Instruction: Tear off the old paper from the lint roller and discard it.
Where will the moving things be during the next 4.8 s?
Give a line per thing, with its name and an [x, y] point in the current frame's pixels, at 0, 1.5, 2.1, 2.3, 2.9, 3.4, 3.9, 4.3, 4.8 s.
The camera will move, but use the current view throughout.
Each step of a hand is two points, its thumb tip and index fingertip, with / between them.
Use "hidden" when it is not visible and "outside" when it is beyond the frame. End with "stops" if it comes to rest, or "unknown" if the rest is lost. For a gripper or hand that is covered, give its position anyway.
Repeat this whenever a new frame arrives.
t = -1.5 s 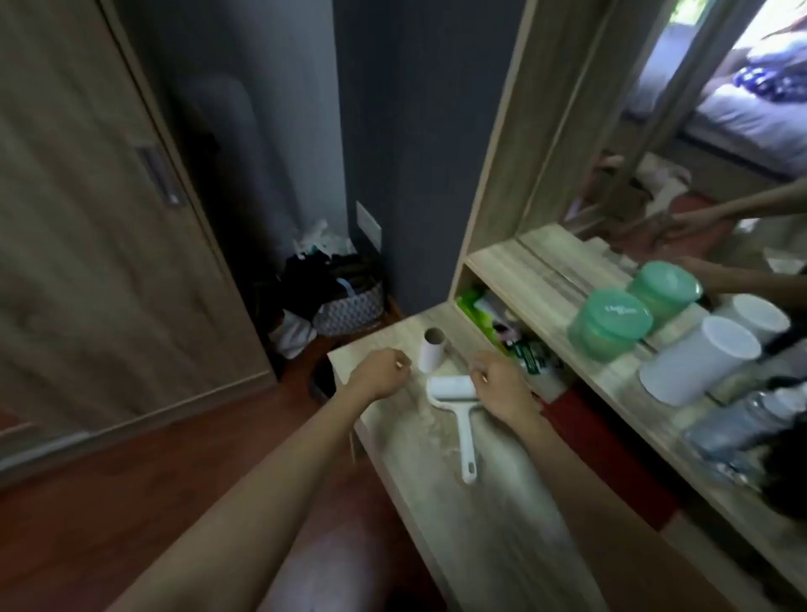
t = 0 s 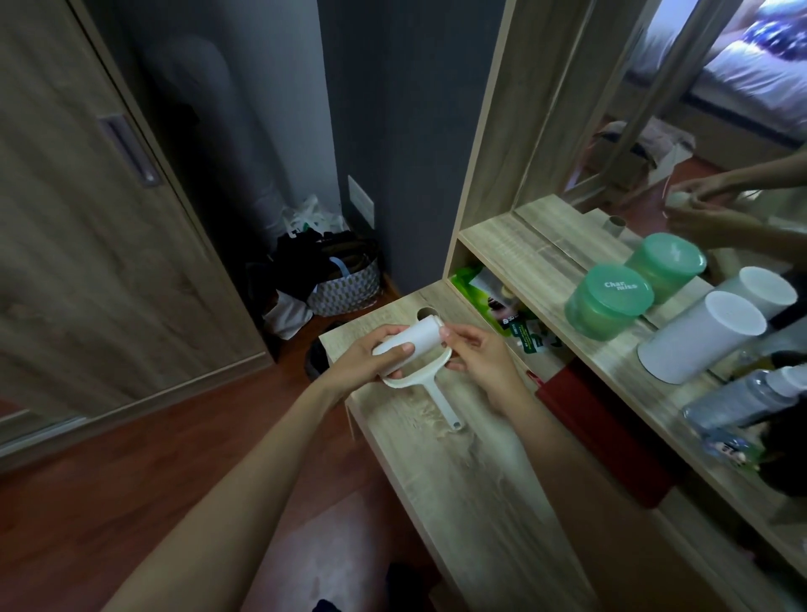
white lint roller handle: [430, 384] [418, 391] [413, 381] [414, 384] [411, 387] [410, 378] [420, 392] [415, 404] [412, 429]
glossy white paper roll: [410, 341] [408, 343] [402, 344] [403, 348] [398, 343] [397, 340] [406, 349] [398, 355] [398, 373]
left hand: [414, 346]/[413, 334] [424, 361]/[412, 339] [418, 361]/[406, 342] [419, 364]/[409, 344] [412, 357]/[406, 342] [412, 355]/[404, 340] [419, 357]/[409, 351] [413, 360]/[404, 355] [417, 375]/[416, 366]
right hand: [443, 331]/[441, 326] [437, 340]/[435, 335] [432, 343]/[430, 330] [433, 351]/[432, 336] [431, 343]/[426, 325] [426, 341]/[429, 324] [436, 347]/[433, 331] [432, 360]/[425, 332] [435, 383]/[438, 355]

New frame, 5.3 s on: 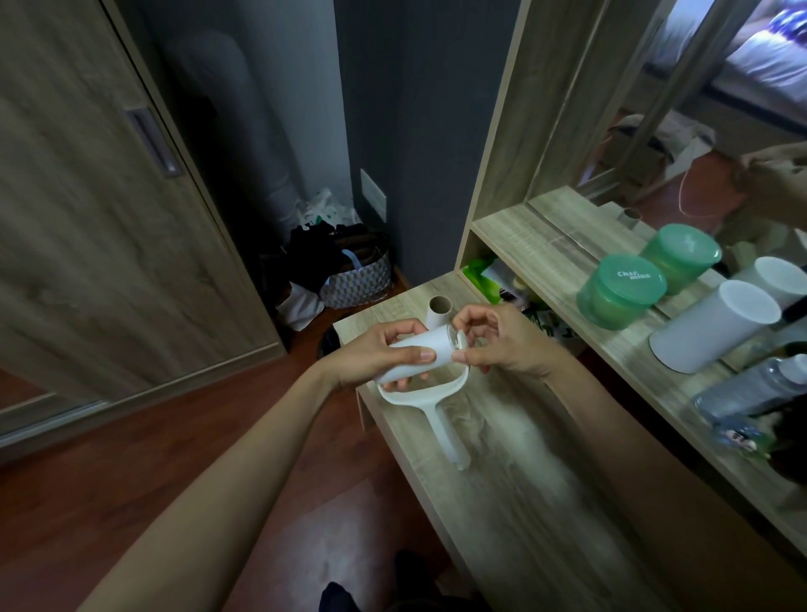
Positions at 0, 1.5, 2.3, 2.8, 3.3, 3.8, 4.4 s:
white lint roller handle: [430, 408] [462, 399] [490, 408] stops
glossy white paper roll: [417, 353] [429, 366] [404, 368] [410, 356] [399, 342] [408, 340] [408, 336]
round white end cap: hidden hidden hidden hidden [366, 340] [375, 329] [376, 326]
left hand: [436, 355]/[432, 348] [433, 349]/[439, 354] [404, 366]/[406, 366] [409, 352]/[399, 354] [389, 329]/[388, 330] [402, 324]/[398, 326] [400, 320]/[399, 323]
right hand: [450, 361]/[453, 338] [457, 353]/[457, 334] [491, 368]/[485, 358] [492, 359]/[495, 356] [429, 358]/[434, 335] [432, 359]/[441, 344] [433, 351]/[446, 337]

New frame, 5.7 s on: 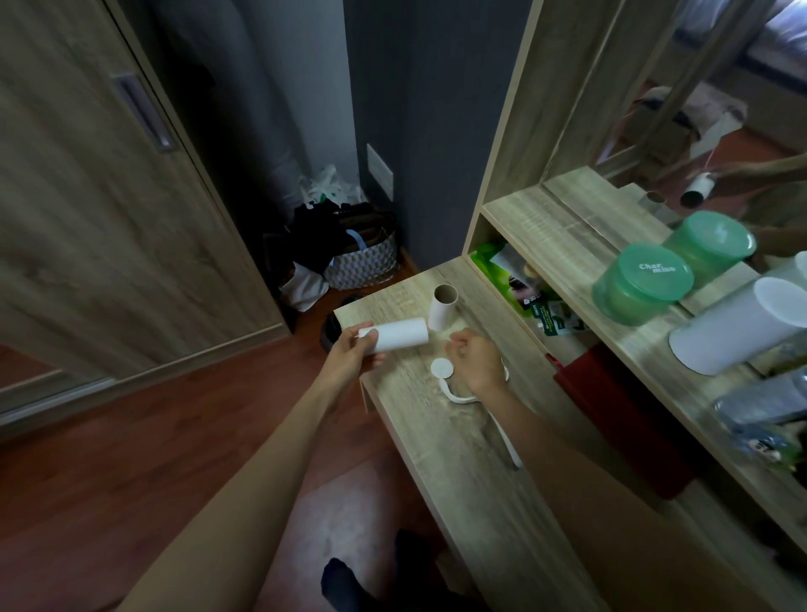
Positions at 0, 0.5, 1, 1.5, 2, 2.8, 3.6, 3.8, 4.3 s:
glossy white paper roll: [395, 334] [427, 339] [438, 341] [440, 331] [438, 331] [439, 331] [458, 326] stops
round white end cap: hidden [404, 353] [415, 355] [410, 338] [406, 339] [407, 337] [437, 322] stops
left hand: [373, 333]/[374, 325] [394, 335]/[415, 345] [414, 350]/[423, 355] [409, 335]/[417, 336] [405, 333]/[414, 335] [408, 332]/[415, 330] [450, 334]/[437, 305] stops
right hand: [446, 343]/[451, 343] [440, 334]/[450, 308] [454, 339]/[462, 311] [461, 331]/[469, 314] [459, 332]/[465, 316] [462, 326]/[467, 316] [481, 325]/[468, 331] stops

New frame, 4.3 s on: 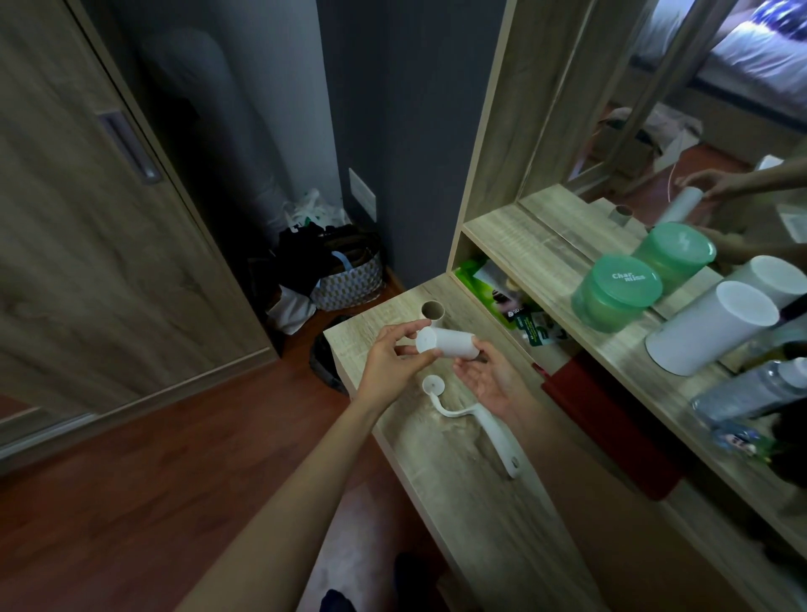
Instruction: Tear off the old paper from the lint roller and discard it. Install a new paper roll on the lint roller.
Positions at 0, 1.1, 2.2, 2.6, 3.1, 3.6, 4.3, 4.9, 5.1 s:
glossy white paper roll: [449, 342] [452, 343] [390, 301] [328, 281] [307, 311] [328, 333] [334, 319] hidden hidden
round white end cap: [425, 339] [400, 352] [388, 367] stops
left hand: [438, 351]/[430, 323] [408, 351]/[404, 337] [348, 299]/[357, 288] [309, 284]/[311, 276] [295, 317]/[291, 312] [322, 342]/[317, 332] [299, 322]/[306, 311] [314, 308]/[322, 297] [367, 339]/[370, 323]
right hand: [470, 340]/[461, 347] [476, 340]/[474, 337] [416, 297]/[420, 282] [351, 277]/[357, 266] [354, 291]/[367, 288] [359, 293]/[368, 294] [361, 293]/[368, 295] [378, 269]/[377, 262] [409, 299]/[415, 284]

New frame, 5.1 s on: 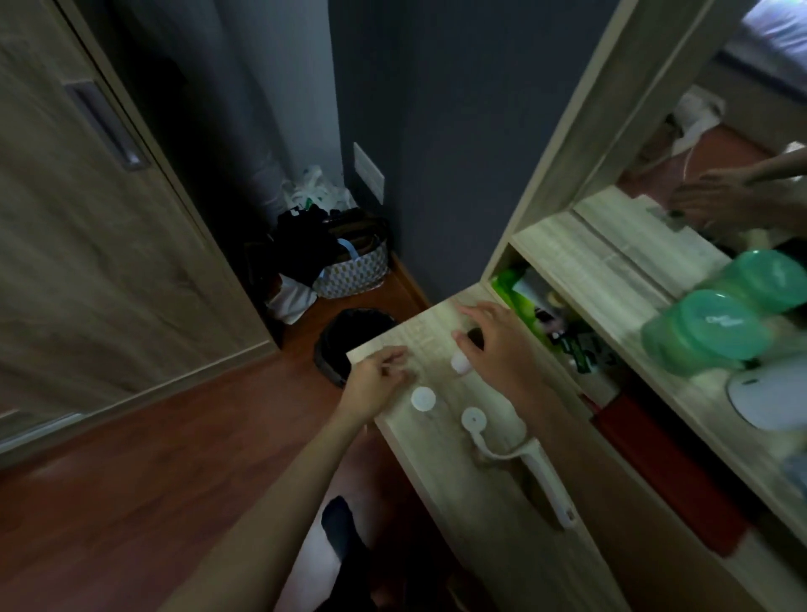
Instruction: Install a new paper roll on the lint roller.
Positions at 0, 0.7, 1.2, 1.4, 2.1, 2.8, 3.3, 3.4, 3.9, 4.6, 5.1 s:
white lint roller handle: [531, 453] [531, 453] [531, 453] [531, 453] [531, 453] [531, 453] [531, 453] [531, 453] [531, 453] [520, 445] [510, 420]
matte white paper roll: [468, 352] [468, 352] [452, 351] [450, 352] [420, 352] [410, 367] [419, 367] [424, 366] [449, 374] [443, 372] [439, 376]
round white end cap: [474, 419] [474, 419] [474, 419] [474, 419] [472, 421] [463, 361] [457, 365] [461, 362] [463, 346] [447, 339] [431, 345]
round white end cap: [422, 399] [421, 379] [415, 352] [413, 357] [386, 361] [375, 377] [385, 375] [388, 377] [439, 411] [446, 414] [454, 419]
left hand: [402, 371]/[404, 350] [434, 386]/[422, 369] [416, 356]/[414, 341] [415, 359]/[414, 346] [400, 362]/[394, 344] [388, 377]/[386, 360] [397, 375]/[394, 360] [402, 381]/[399, 365] [456, 403]/[444, 379] [461, 391]/[448, 387] [455, 394]/[422, 351]
right hand: [458, 331]/[462, 310] [480, 353]/[477, 324] [482, 359]/[485, 335] [481, 361]/[483, 337] [462, 403]/[484, 395] [465, 364]/[467, 354] [462, 374]/[459, 354] [466, 372]/[463, 353] [503, 363]/[496, 350] [532, 425]/[530, 422] [516, 383]/[508, 375]

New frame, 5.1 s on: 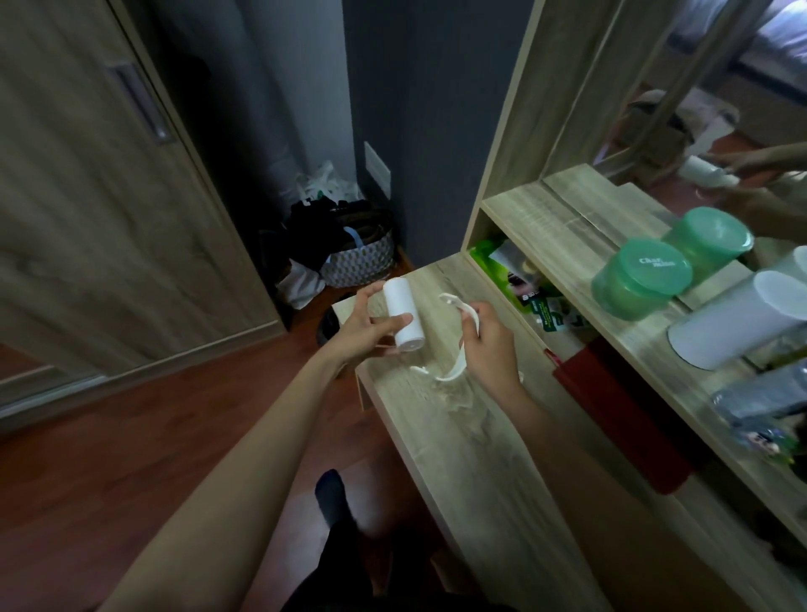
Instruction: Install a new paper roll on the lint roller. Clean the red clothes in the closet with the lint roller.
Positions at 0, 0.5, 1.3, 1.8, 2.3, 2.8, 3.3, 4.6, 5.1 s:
white lint roller handle: [465, 353] [454, 343] [456, 346] [456, 352] [456, 356] [455, 356] [453, 342] [418, 319] [367, 292]
matte white paper roll: [403, 313] [414, 326] [416, 327] [417, 331] [417, 336] [419, 338] [420, 329] [404, 285] [354, 260]
round white end cap: [396, 283] [411, 294] [414, 294] [416, 298] [417, 303] [423, 303] [431, 294] [436, 270] [383, 242]
round white end cap: [411, 344] [416, 359] [415, 361] [416, 366] [416, 371] [413, 372] [409, 363] [371, 301] [318, 275]
left hand: [411, 320]/[389, 288] [418, 329]/[404, 301] [422, 330]/[409, 298] [424, 337]/[412, 303] [425, 340]/[412, 307] [425, 345]/[417, 306] [422, 336]/[415, 302] [379, 278]/[372, 265] [293, 254]/[301, 253]
right hand: [466, 314]/[462, 311] [451, 302]/[448, 293] [457, 306]/[456, 298] [461, 312]/[460, 314] [460, 317]/[458, 317] [459, 318]/[453, 327] [456, 306]/[446, 315] [432, 317]/[417, 358] [381, 291]/[372, 335]

